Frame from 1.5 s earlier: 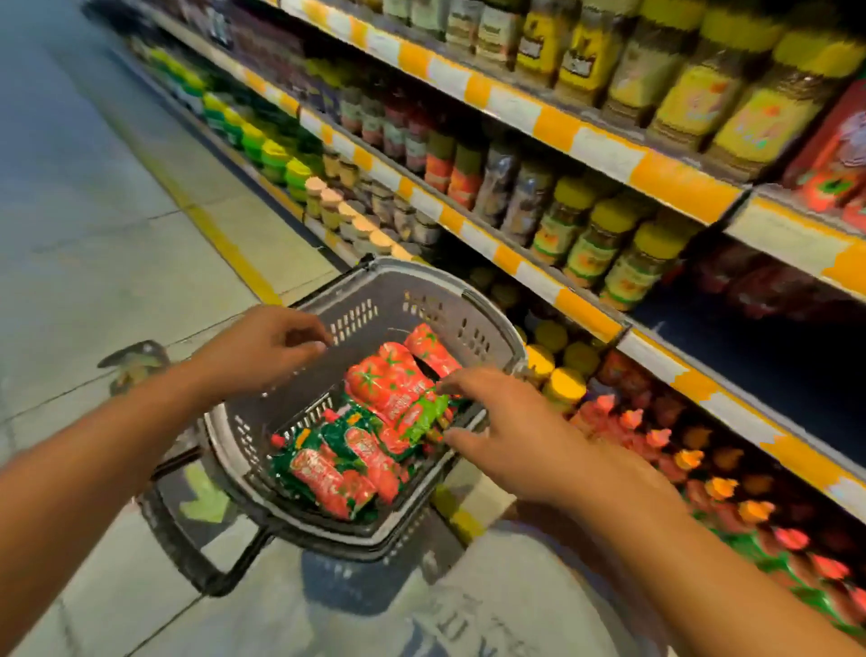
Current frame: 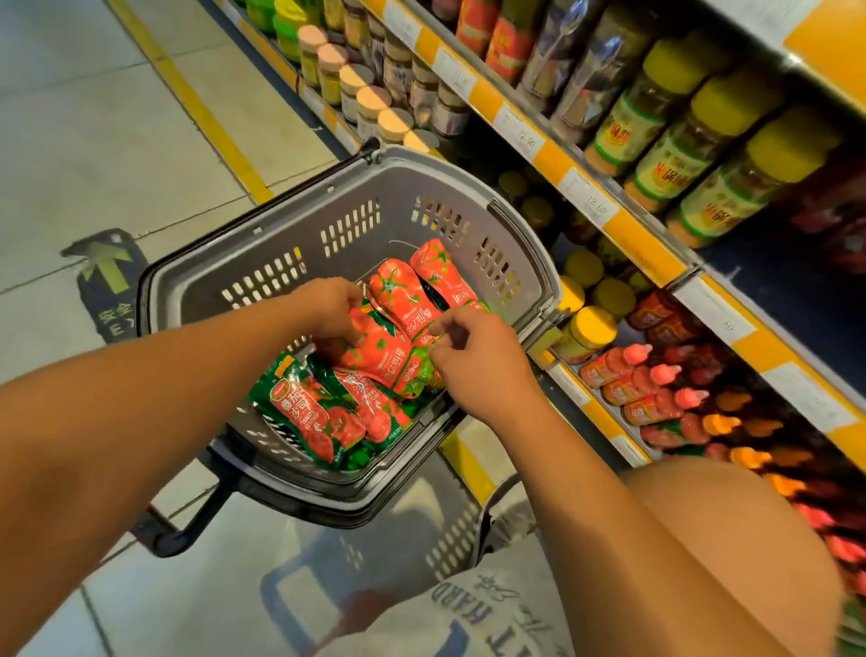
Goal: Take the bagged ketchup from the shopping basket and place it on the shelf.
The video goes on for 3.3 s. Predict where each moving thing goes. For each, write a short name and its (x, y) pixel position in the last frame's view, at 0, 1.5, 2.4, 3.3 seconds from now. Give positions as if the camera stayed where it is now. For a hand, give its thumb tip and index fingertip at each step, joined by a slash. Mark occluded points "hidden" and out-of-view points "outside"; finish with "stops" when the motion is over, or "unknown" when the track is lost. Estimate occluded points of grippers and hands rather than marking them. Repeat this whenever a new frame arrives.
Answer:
red ketchup pouch with green top: (383, 352) (590, 293) (630, 326) outside
red ketchup pouch with green top: (406, 301) (398, 276) (421, 282) outside
left hand: (361, 346)/(351, 317) (423, 321)/(437, 318) (424, 288)/(438, 269) outside
right hand: (444, 345)/(428, 336) (552, 295)/(562, 293) (567, 311)/(580, 306) outside

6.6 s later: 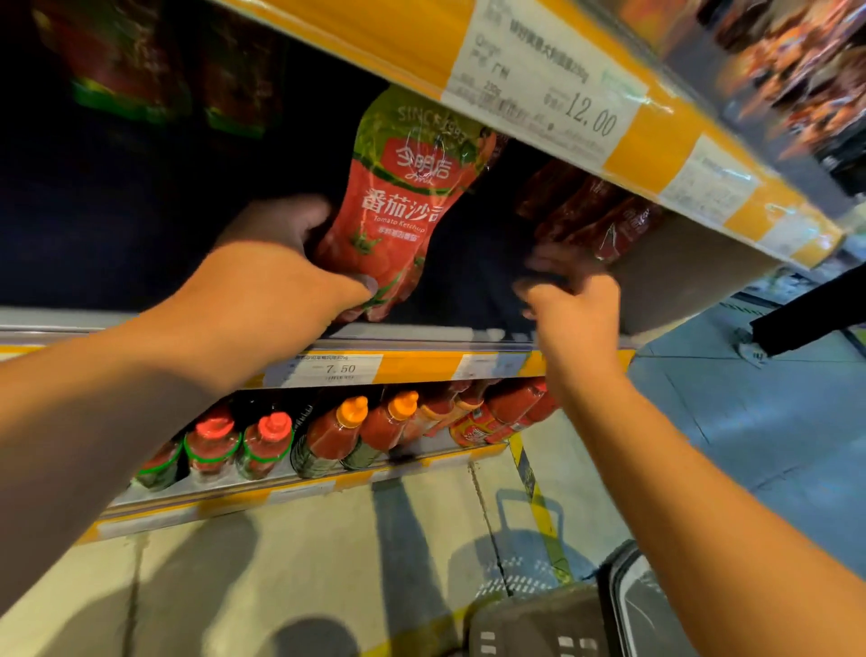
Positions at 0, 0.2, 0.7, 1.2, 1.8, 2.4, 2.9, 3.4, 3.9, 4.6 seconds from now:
red ketchup pouch with green top: (401, 203) (403, 203) (509, 247) (643, 269) (638, 259) (649, 266) hidden hidden hidden hidden
left hand: (390, 290)/(372, 235) (364, 296)/(365, 250) (371, 343)/(342, 285) (382, 347)/(354, 287) (385, 355)/(344, 307) (373, 369)/(346, 308) unknown
right hand: (515, 283)/(531, 262) (375, 264)/(409, 231) (479, 272)/(490, 261) (627, 299)/(639, 283) (666, 287)/(643, 281) (527, 357)/(542, 307) unknown

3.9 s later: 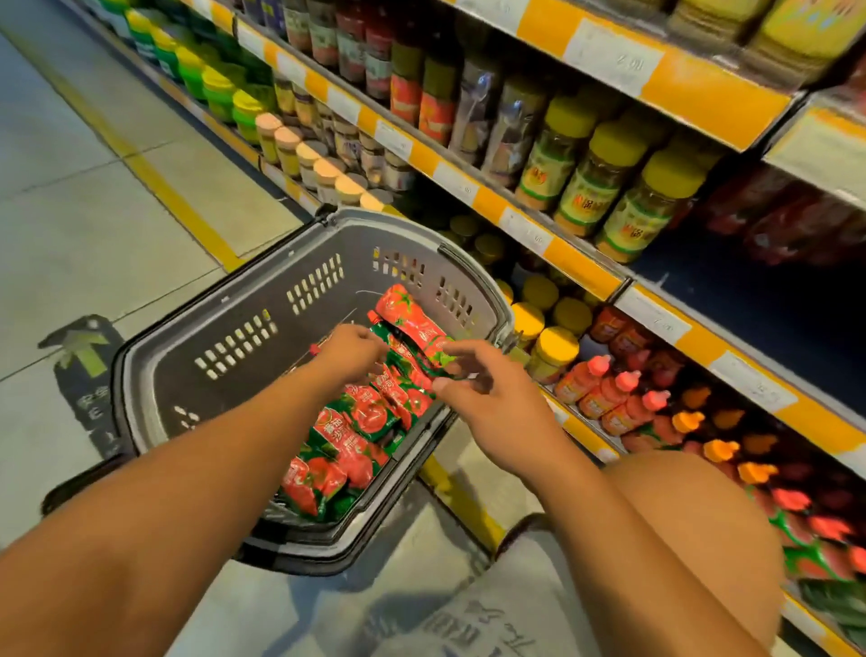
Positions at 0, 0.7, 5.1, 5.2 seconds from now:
red ketchup pouch with green top: (413, 324) (422, 333) outside outside
left hand: (381, 350)/(382, 356) (396, 344)/(403, 347) unknown
right hand: (435, 378)/(440, 352) (476, 373)/(482, 359) outside outside

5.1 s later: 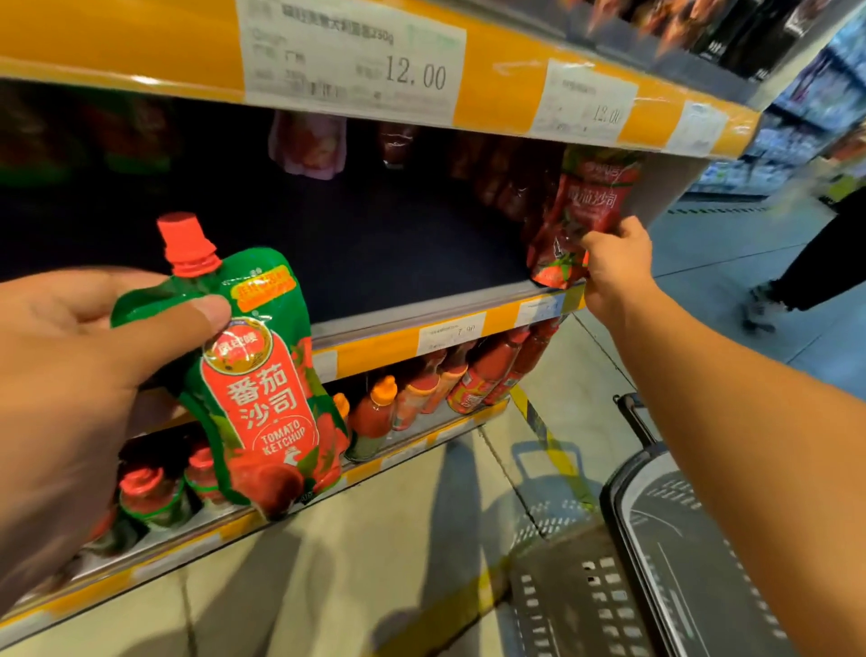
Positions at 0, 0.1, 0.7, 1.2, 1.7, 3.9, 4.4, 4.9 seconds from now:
red ketchup pouch with green top: (582, 217) (580, 212) (579, 211) (609, 212) (610, 215) (597, 206) stops
green ketchup pouch with red cap: hidden hidden hidden hidden (299, 388) hidden hidden (373, 148)
right hand: (577, 249)/(586, 225) (579, 246)/(590, 217) (578, 246)/(588, 226) (614, 250)/(622, 217) (598, 258)/(624, 234) unknown

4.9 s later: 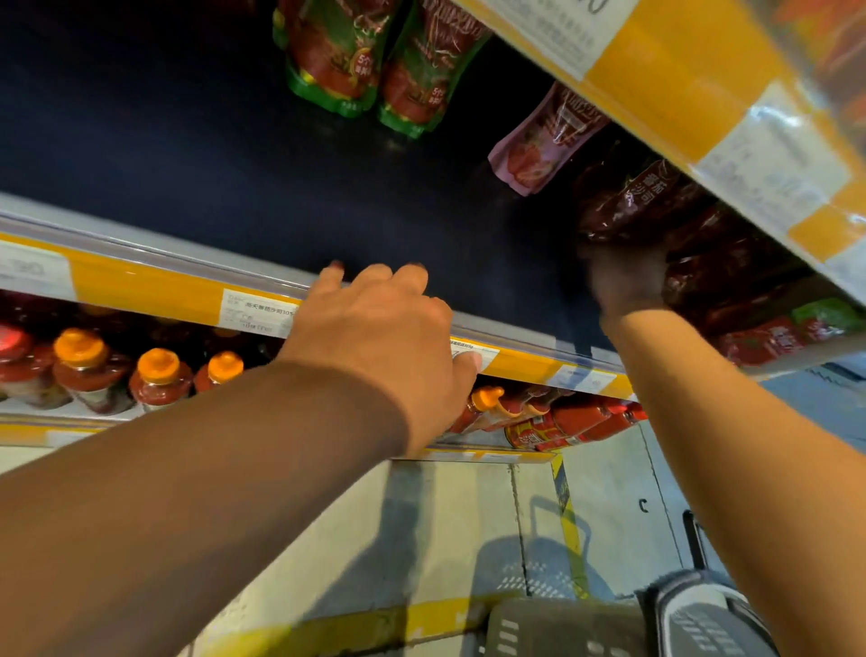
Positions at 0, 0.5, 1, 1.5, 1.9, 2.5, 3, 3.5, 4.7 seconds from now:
left hand: (486, 346)/(442, 321) (378, 394)/(350, 342) unknown
right hand: (588, 232)/(612, 227) (392, 453)/(434, 351) unknown

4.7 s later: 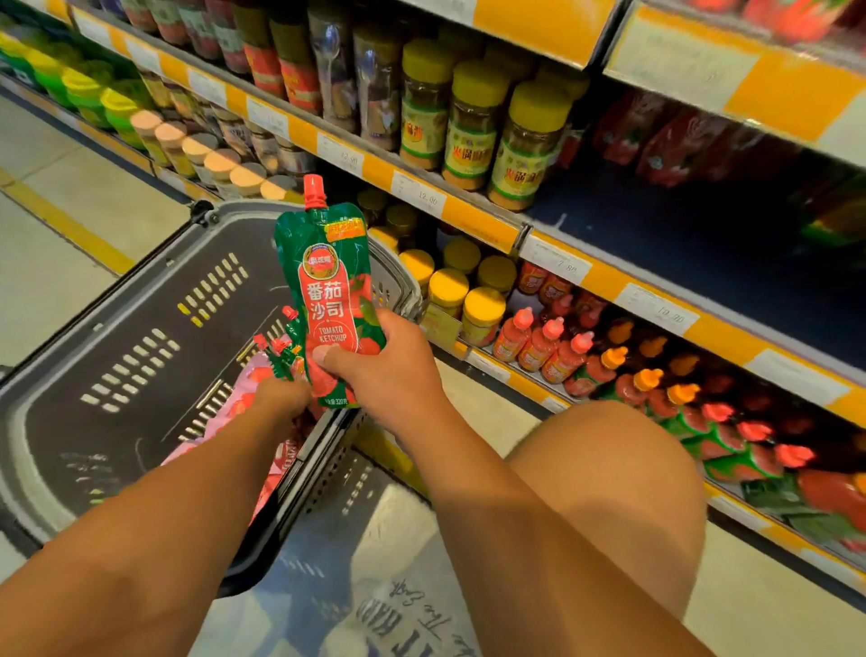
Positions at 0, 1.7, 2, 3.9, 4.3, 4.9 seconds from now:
green ketchup pouch with red cap: (329, 301) outside outside hidden hidden outside
green ketchup pouch with red cap: (284, 360) outside outside hidden hidden outside
left hand: (314, 388)/(307, 394) outside outside unknown
right hand: (312, 348)/(338, 321) outside outside unknown

